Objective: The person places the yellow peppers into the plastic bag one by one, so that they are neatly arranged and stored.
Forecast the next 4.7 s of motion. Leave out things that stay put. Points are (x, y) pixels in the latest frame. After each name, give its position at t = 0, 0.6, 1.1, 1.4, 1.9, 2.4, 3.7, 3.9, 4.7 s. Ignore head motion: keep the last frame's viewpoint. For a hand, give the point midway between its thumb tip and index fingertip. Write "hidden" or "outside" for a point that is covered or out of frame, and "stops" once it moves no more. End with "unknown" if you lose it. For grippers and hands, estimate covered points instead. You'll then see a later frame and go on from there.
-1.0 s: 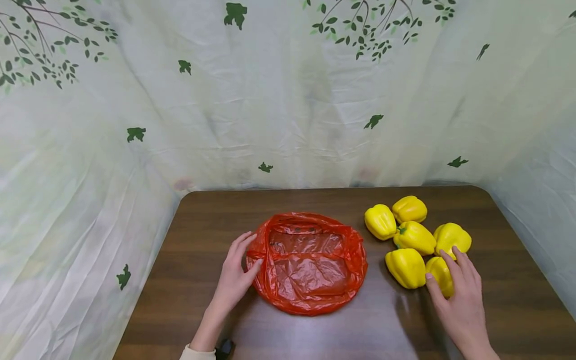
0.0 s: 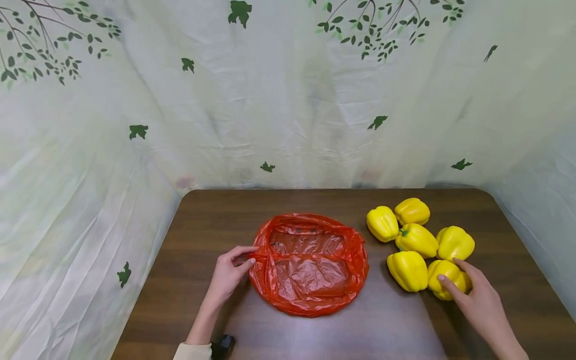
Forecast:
yellow bell pepper: (447, 279) (447, 280) (450, 282) (449, 285) (451, 290) (449, 278) (374, 252) (366, 252) (332, 248)
right hand: (439, 267) (439, 271) (447, 277) (446, 281) (446, 284) (448, 278) (374, 250) (364, 249) (330, 246)

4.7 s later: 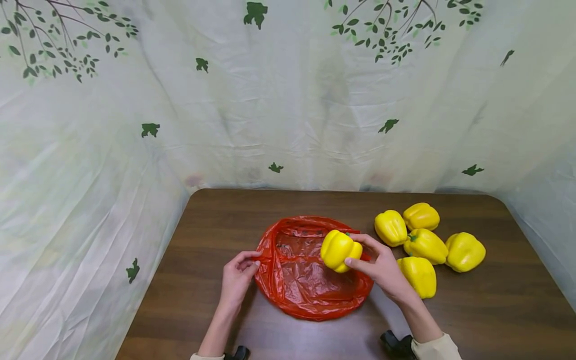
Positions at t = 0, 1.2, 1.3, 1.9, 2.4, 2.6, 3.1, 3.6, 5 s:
yellow bell pepper: (341, 251) (309, 240) (307, 239) (296, 236) (292, 237) stops
right hand: (338, 249) (302, 237) (300, 237) (287, 235) (283, 237) (283, 237) (282, 232) (285, 232) (323, 238)

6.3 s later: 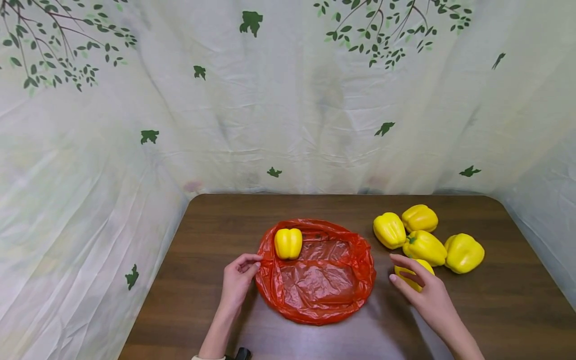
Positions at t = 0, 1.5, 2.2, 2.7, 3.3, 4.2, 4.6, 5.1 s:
yellow bell pepper: (415, 278) (410, 281) (406, 283) (409, 280) (391, 266) (364, 256) (347, 253) (333, 248)
right hand: (381, 265) (405, 267) (398, 270) (403, 270) (386, 260) (359, 252) (343, 249) (328, 244)

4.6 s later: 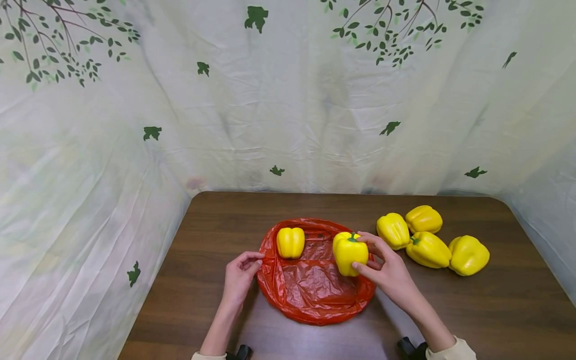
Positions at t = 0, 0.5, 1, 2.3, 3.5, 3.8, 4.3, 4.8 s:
yellow bell pepper: (350, 254) (336, 248) (328, 247) (318, 247) stops
right hand: (346, 250) (331, 244) (321, 242) (311, 237) (314, 231) (321, 237) (342, 249) (372, 258)

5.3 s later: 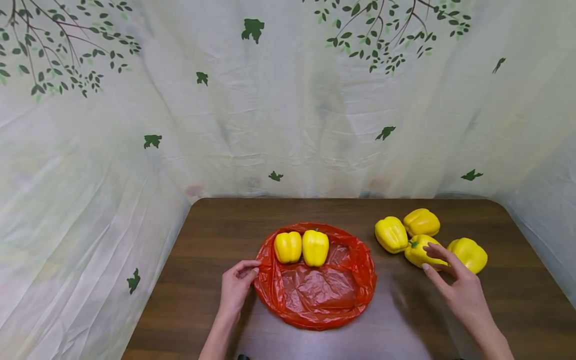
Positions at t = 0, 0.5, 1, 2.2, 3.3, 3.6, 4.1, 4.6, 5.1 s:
yellow bell pepper: (466, 257) (466, 257) (466, 257) (466, 258) (454, 252) (440, 253) (415, 257) (395, 256) (373, 256)
right hand: (416, 255) (461, 242) (463, 241) (463, 250) (453, 247) (440, 248) (414, 251) (394, 249) (369, 249)

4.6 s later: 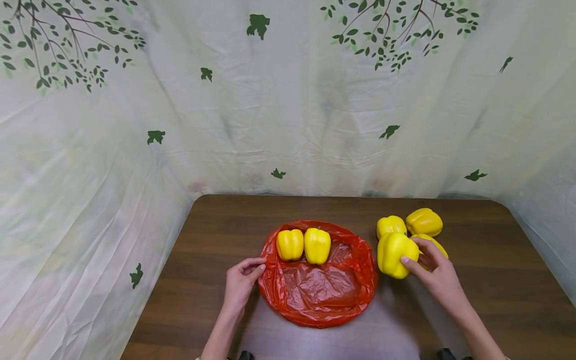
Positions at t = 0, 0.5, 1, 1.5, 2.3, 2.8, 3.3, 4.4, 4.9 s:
yellow bell pepper: (398, 255) (375, 254) (354, 256) (346, 255) (344, 251) stops
right hand: (396, 248) (372, 248) (351, 248) (341, 249) (340, 245) (339, 248) (341, 247) (399, 252) (417, 248)

